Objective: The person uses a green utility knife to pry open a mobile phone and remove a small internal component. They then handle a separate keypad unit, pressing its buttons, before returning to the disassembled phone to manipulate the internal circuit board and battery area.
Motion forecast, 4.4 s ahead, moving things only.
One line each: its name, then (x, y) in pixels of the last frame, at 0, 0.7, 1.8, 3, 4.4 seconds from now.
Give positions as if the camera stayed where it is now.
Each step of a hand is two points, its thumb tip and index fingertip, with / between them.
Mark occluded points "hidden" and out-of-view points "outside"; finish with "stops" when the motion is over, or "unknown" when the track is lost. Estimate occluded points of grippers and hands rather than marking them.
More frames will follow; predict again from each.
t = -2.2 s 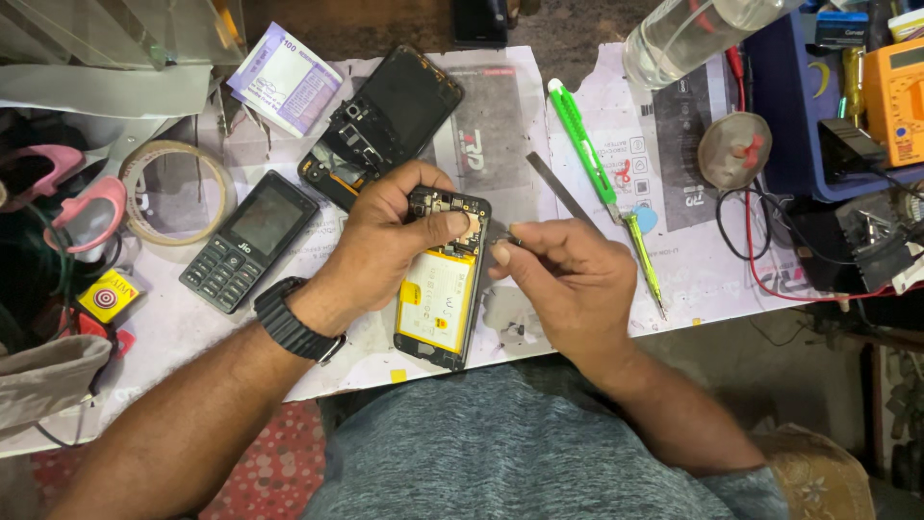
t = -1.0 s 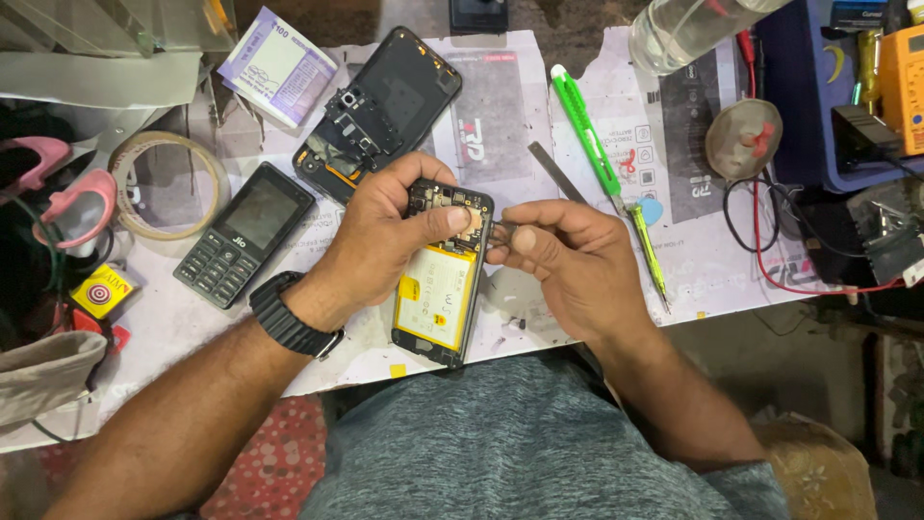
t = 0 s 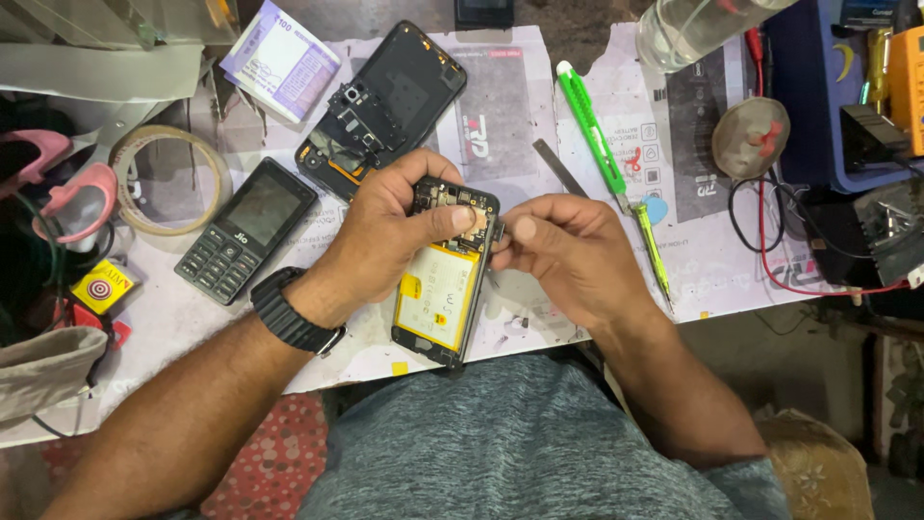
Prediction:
small black SIM tray: (501, 231) hidden hidden (510, 232) (518, 241)
left hand: (467, 213)/(463, 189) (474, 220)/(466, 198) (480, 226)/(472, 208) stops
right hand: (527, 224)/(507, 219) (507, 235)/(502, 237) (517, 241)/(512, 247) (504, 251)/(514, 215) (518, 261)/(529, 233)

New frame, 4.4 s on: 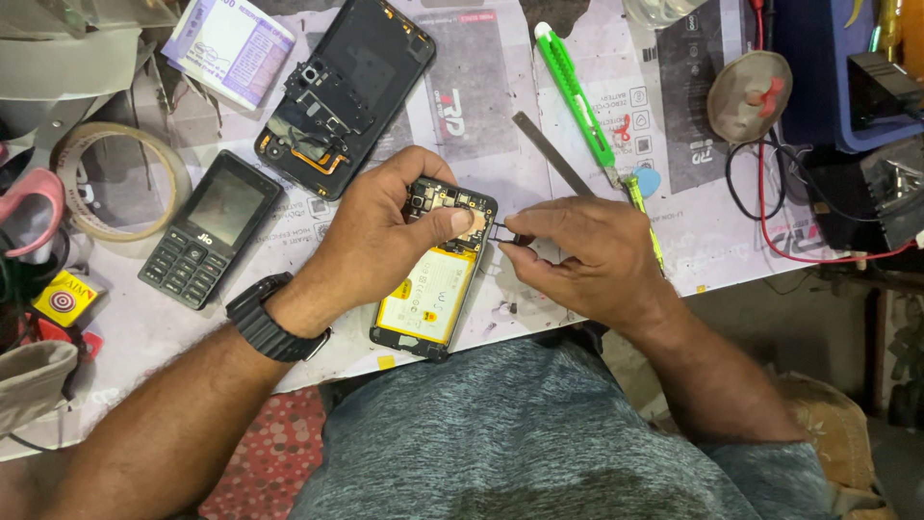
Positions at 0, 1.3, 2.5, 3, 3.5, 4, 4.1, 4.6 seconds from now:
opened smartphone with yellow-edged battery: (435, 269) (434, 259) (439, 300) stops
small black SIM tray: (505, 233) (543, 232) (538, 263) (538, 263) hidden hidden hidden hidden
black Jio keypad phone with silver keys: hidden hidden outside (537, 102) (576, 224) (559, 224) (555, 224) (550, 231)
left hand: (469, 219)/(455, 196) (453, 203)/(455, 190) (431, 185)/(409, 176) (445, 211)/(397, 108) (533, 253)/(594, 240) (531, 259)/(568, 236) (529, 260)/(565, 234) (523, 266)/(552, 236)
right hand: (509, 249)/(519, 219) (570, 233)/(575, 223) outside (520, 151)/(511, 99) (529, 233)/(576, 181) (516, 221)/(549, 180) (513, 220)/(546, 180) (504, 231)/(531, 180)

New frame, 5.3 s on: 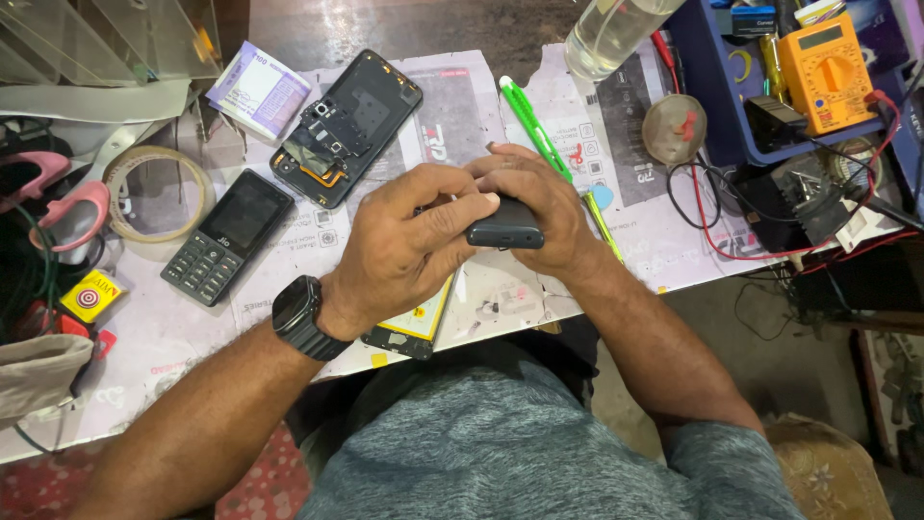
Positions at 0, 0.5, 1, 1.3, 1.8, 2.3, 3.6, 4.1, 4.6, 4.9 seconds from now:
black Jio keypad phone with silver keys: (504, 221) (488, 205) (481, 206) (487, 208) (489, 215) (494, 221) stops
left hand: (479, 242)/(495, 200) (477, 229)/(467, 187) (476, 232)/(461, 177) (481, 241)/(459, 195) (485, 248)/(461, 204) (488, 256)/(466, 214) stops
right hand: (471, 223)/(484, 181) (474, 213)/(495, 163) (460, 219)/(440, 157) (452, 228)/(444, 177) (455, 247)/(443, 198) stops

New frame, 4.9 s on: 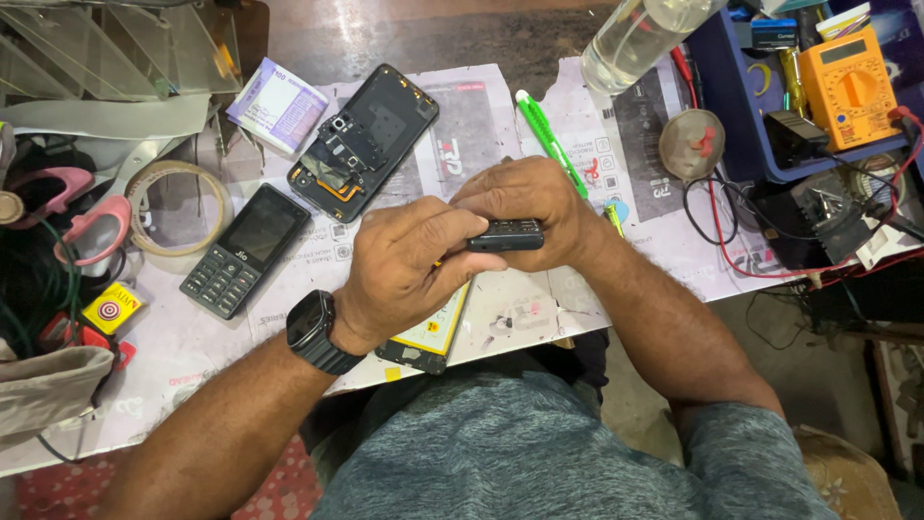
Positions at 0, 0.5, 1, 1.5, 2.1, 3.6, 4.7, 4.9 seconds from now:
black Jio keypad phone with silver keys: (505, 235) (505, 235) (505, 235) (505, 238) (501, 239) (444, 162) (454, 158) (455, 160)
left hand: (498, 267)/(478, 226) (499, 266)/(480, 225) (499, 266)/(479, 225) (499, 269)/(479, 229) (500, 272)/(483, 230) (450, 197)/(445, 163) (448, 197)/(445, 148) (448, 199)/(446, 146)
right hand: (467, 254)/(459, 214) (465, 254)/(458, 213) (468, 256)/(458, 216) (468, 257)/(458, 217) (464, 261)/(456, 218) (494, 194)/(482, 171) (485, 200)/(462, 174) (485, 201)/(462, 175)

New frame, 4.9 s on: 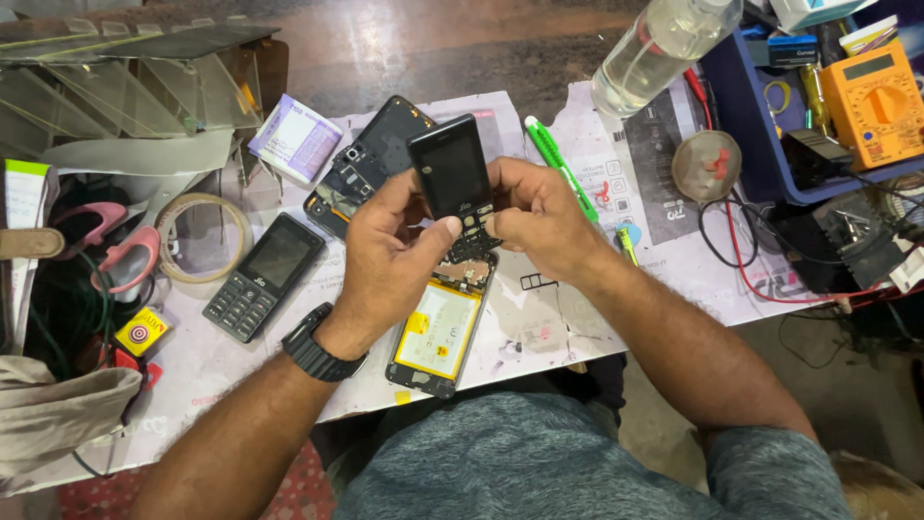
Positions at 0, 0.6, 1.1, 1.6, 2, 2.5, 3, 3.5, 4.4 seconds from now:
opened smartphone with yellow-edged battery: (440, 322) (440, 322) (440, 322) (440, 322) (440, 322) (440, 322) (440, 322) (444, 317) (468, 311)
black Jio keypad phone with silver keys: (458, 189) (460, 192) (453, 195) (504, 163) (487, 165) (490, 185) stops
left hand: (454, 225)/(452, 175) (455, 225)/(453, 179) (451, 229)/(443, 178) (450, 205)/(437, 173) (487, 264)/(482, 233) (486, 299)/(477, 280) (451, 344)/(417, 303) (451, 409)/(414, 326) (465, 294)/(476, 275)
right hand: (492, 226)/(470, 201) (491, 222)/(472, 203) (477, 215)/(470, 208) (516, 168)/(521, 126) (495, 172)/(512, 140) (511, 156)/(520, 156) (484, 307)/(482, 260) (471, 281)/(477, 256) (498, 259)/(498, 249)

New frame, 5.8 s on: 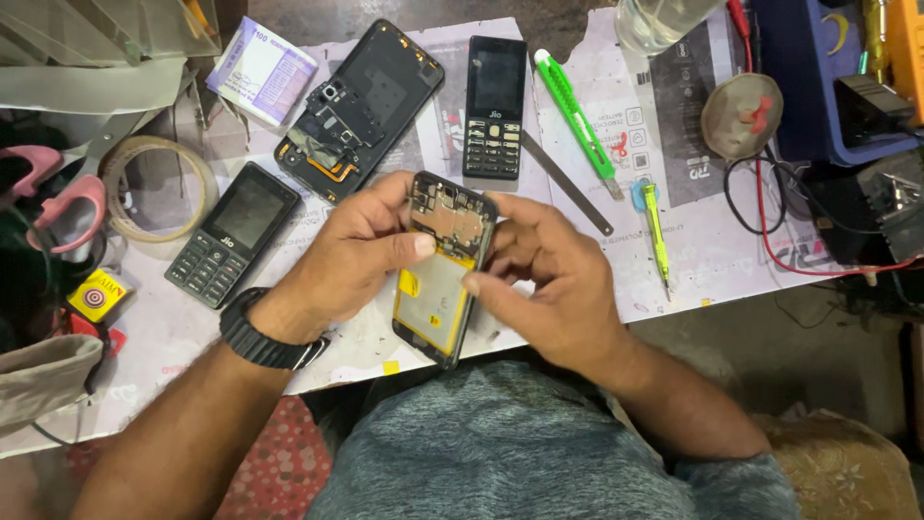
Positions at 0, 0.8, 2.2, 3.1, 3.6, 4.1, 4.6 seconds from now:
left hand: (430, 245)/(453, 201) (432, 250)/(447, 218) (427, 260)/(442, 203) stops
right hand: (475, 284)/(486, 200) (492, 224)/(482, 187) (485, 246)/(473, 179) (489, 236)/(478, 182) stops

